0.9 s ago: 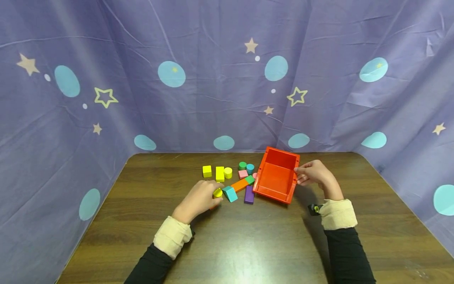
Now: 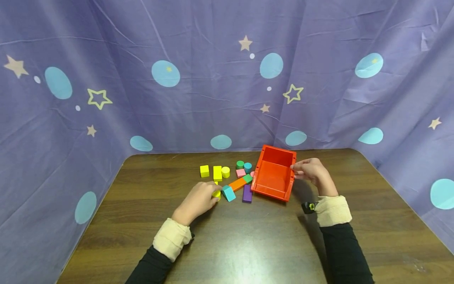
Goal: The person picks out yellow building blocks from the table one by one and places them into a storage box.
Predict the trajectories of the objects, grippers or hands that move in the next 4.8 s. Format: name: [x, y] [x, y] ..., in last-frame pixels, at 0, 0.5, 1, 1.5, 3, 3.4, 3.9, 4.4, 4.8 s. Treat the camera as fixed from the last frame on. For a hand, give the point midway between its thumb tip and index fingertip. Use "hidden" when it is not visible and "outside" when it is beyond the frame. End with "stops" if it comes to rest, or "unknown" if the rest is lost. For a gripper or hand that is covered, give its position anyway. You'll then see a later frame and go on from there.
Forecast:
yellow cylinder block: [217, 195] [217, 194] [215, 192] [211, 183] [258, 152] [271, 153] [282, 158] [288, 161] [288, 164]
left hand: [216, 194] [215, 195] [214, 192] [211, 185] [258, 151] [270, 152] [280, 157] [284, 160] [281, 164]

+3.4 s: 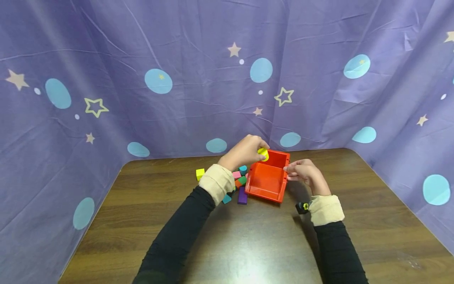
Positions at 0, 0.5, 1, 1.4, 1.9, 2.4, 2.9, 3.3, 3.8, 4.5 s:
yellow cylinder block: [263, 155] [274, 159] [280, 162] [280, 165] [278, 169] hidden hidden hidden hidden hidden
left hand: [263, 154] [273, 158] [277, 161] [275, 165] [273, 169] [272, 171] stops

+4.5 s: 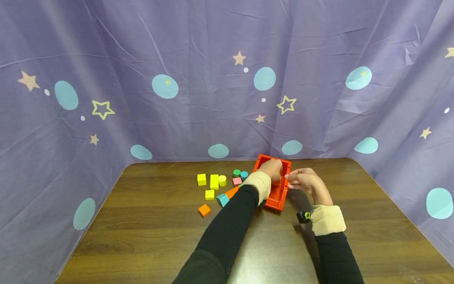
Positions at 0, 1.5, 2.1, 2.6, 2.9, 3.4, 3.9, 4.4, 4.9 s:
left hand: [272, 180] [248, 150] [230, 157] [224, 165] [224, 168] [223, 171] [223, 173] [222, 177] [221, 180]

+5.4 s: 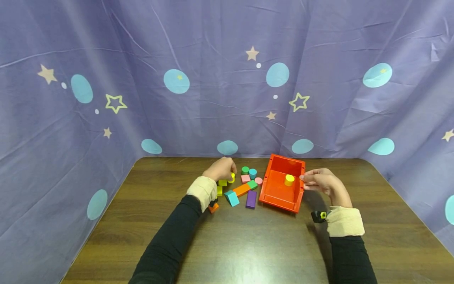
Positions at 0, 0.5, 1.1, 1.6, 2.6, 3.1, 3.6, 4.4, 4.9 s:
yellow cylinder block: [231, 177] [231, 176] [236, 168] [243, 157] [270, 152] [276, 159] [283, 161] [283, 166] [283, 172]
left hand: [229, 177] [228, 175] [233, 167] [240, 157] [268, 152] [274, 158] [282, 160] [281, 163] [280, 167]

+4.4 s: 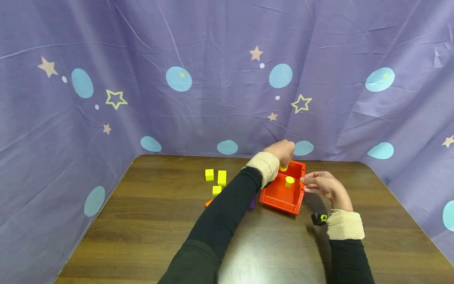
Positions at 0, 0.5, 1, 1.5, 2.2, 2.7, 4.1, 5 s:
yellow cylinder block: [284, 167] [284, 173] hidden hidden hidden hidden hidden [280, 178]
left hand: [281, 164] [281, 169] [282, 170] [281, 171] [281, 171] [281, 171] [282, 172] [274, 156]

